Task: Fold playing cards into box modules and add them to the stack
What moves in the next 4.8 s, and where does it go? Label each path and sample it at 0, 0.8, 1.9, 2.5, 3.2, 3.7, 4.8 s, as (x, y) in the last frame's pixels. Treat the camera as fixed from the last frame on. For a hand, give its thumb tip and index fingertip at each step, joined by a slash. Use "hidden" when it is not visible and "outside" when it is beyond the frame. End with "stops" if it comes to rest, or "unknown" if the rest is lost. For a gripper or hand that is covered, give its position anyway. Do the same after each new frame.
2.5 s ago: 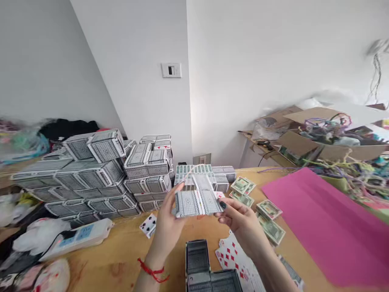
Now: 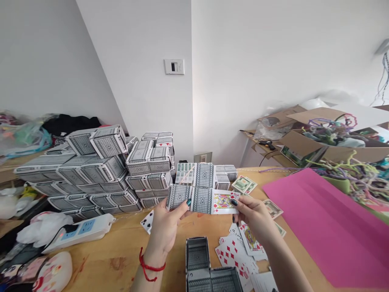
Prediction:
L-shaped folded playing card module: (196, 193) (202, 193) (205, 196) (206, 198) (205, 203) (207, 202) (212, 207)
diamond face playing card: (226, 202) (223, 204) (225, 206) (225, 207) (225, 210) (223, 206) hidden
left hand: (189, 201)/(186, 199) (198, 205)/(198, 200) (202, 207)/(201, 203) (204, 209)/(205, 206) (198, 210)/(201, 206) (207, 213)/(206, 220) (212, 216)/(212, 216)
right hand: (233, 201)/(235, 211) (227, 202)/(225, 215) (225, 204)/(225, 219) (225, 204)/(226, 220) (225, 207)/(229, 223) (224, 208)/(229, 225) (226, 204)/(216, 212)

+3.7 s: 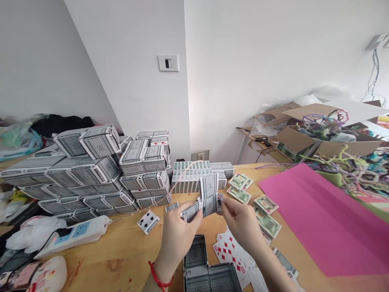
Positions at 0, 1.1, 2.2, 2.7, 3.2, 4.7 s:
L-shaped folded playing card module: (204, 200) (208, 205) (204, 198) (205, 213) (193, 207) (183, 204)
heart face playing card: hidden hidden hidden hidden (247, 237) (231, 196)
left hand: (203, 211)/(203, 218) (208, 214)/(208, 214) (206, 209)/(205, 209) (204, 207)/(206, 197) (188, 201)/(186, 195) (180, 199)/(184, 193)
right hand: (221, 205)/(226, 222) (223, 202)/(213, 210) (220, 199)/(210, 194) (219, 199)/(211, 191) (256, 244)/(236, 216) (240, 196)/(236, 194)

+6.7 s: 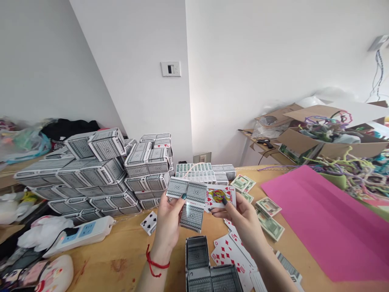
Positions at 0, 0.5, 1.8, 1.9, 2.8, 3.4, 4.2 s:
L-shaped folded playing card module: (191, 201) (190, 202) (194, 204) (193, 203) (200, 207) (204, 220) (206, 219)
heart face playing card: (221, 198) (219, 201) (223, 202) stops
left hand: (186, 196)/(180, 189) (188, 198)/(178, 188) (191, 200)/(180, 189) (191, 200)/(180, 188) (199, 202)/(187, 189) (196, 211)/(197, 202) (196, 212)/(197, 201)
right hand: (226, 199)/(221, 194) (220, 201)/(220, 212) (222, 202)/(224, 222) (222, 202)/(223, 222) (218, 205)/(219, 233) (220, 208)/(226, 221) (221, 205)/(228, 222)

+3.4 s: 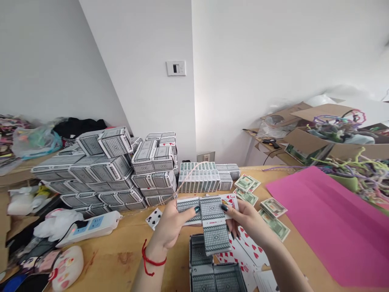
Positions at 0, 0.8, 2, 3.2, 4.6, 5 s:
L-shaped folded playing card module: (208, 217) (210, 217) (210, 197) (206, 197) (197, 195) (202, 198)
left hand: (200, 208)/(202, 199) (200, 209)/(201, 199) (197, 213)/(187, 178) (199, 206)/(201, 203) (193, 203)/(194, 198) (196, 205)/(195, 198)
right hand: (224, 206)/(230, 219) (225, 204)/(232, 220) (231, 201)/(229, 184) (235, 199)/(244, 204) (235, 202)/(240, 216) (232, 205)/(238, 216)

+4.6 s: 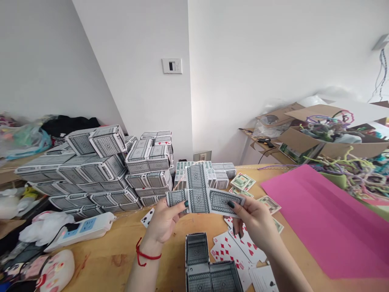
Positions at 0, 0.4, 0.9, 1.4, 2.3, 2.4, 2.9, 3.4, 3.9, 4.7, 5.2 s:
L-shaped folded playing card module: (193, 195) (198, 198) (199, 199) (201, 198) (205, 199) (205, 199) (205, 199) (205, 199) (207, 200) (206, 198) (210, 204)
heart face playing card: (226, 204) (227, 207) (227, 207) (226, 207) (226, 206) (226, 206) (227, 205) (226, 204) (226, 204) (224, 203) (220, 190)
left hand: (189, 203)/(190, 197) (192, 205)/(191, 198) (193, 207)/(194, 199) (197, 206)/(199, 199) (199, 208)/(200, 202) (198, 207)/(199, 203) (203, 208)/(200, 199) (202, 208)/(199, 199) (202, 206)/(200, 195) (199, 201)/(195, 192) (191, 203)/(195, 186)
right hand: (231, 201)/(236, 215) (228, 204)/(234, 215) (227, 202)/(234, 216) (226, 203)/(231, 217) (223, 200)/(223, 209) (224, 200)/(223, 209) (220, 203)/(219, 203) (220, 205)/(218, 202) (220, 205)/(221, 209) (219, 204)/(224, 216) (224, 200)/(220, 198)

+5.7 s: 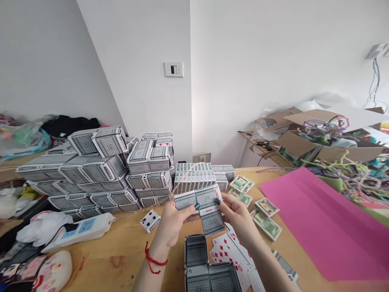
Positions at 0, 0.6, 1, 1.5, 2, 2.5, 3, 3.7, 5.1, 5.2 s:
L-shaped folded playing card module: (204, 207) (203, 214) (204, 216) (206, 216) (207, 216) (206, 214) (204, 214) (205, 223) (205, 213) (201, 207)
heart face playing card: (218, 194) (214, 201) (216, 203) (218, 204) (220, 204) hidden hidden hidden hidden hidden
left hand: (199, 205)/(197, 200) (196, 206)/(196, 207) (197, 206)/(196, 204) (198, 208)/(199, 207) (199, 208)/(199, 207) (199, 206)/(199, 206) (196, 202)/(197, 200) (197, 207)/(199, 207) (194, 200)/(195, 199) (189, 197)/(189, 195)
right hand: (218, 202)/(212, 197) (216, 208)/(207, 201) (217, 204)/(212, 204) (218, 203)/(218, 211) (220, 205)/(219, 210) (221, 208)/(217, 207) (218, 210)/(209, 206) (219, 212)/(218, 214) (217, 204)/(216, 211) (215, 208)/(210, 212)

